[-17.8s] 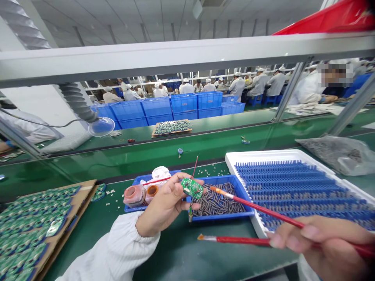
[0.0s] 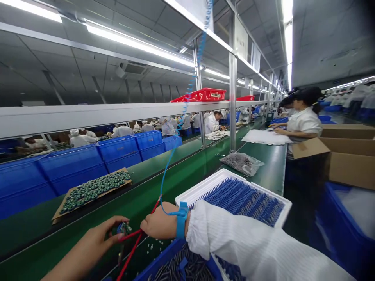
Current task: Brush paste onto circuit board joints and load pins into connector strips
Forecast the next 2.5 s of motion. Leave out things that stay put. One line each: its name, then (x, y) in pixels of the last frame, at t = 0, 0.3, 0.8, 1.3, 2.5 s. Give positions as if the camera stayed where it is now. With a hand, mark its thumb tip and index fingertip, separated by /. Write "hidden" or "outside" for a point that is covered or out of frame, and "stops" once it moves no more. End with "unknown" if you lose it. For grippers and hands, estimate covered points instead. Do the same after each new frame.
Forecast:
pair of red paintbrushes: (136, 238) (160, 221) (230, 206) outside outside
small green circuit board with wires: (123, 229) (123, 201) (141, 223) stops
left hand: (125, 229)/(126, 221) (128, 199)/(123, 199) (132, 201)/(130, 200) outside outside
right hand: (150, 225)/(149, 226) (167, 209)/(161, 207) (223, 198)/(212, 202) outside outside

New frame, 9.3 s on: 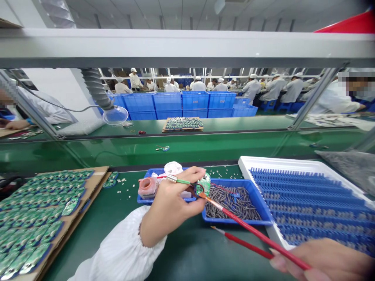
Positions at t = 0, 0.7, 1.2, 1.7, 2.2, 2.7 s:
pair of red paintbrushes: hidden hidden hidden (345, 176) (231, 156) (225, 159)
small green circuit board with wires: (203, 186) (202, 187) (203, 185) (227, 168) (224, 149) (222, 156)
left hand: (198, 195)/(210, 175) (200, 196)/(209, 175) (202, 197)/(204, 173) (227, 182)/(232, 163) (230, 158)/(234, 143) (221, 163)/(230, 156)

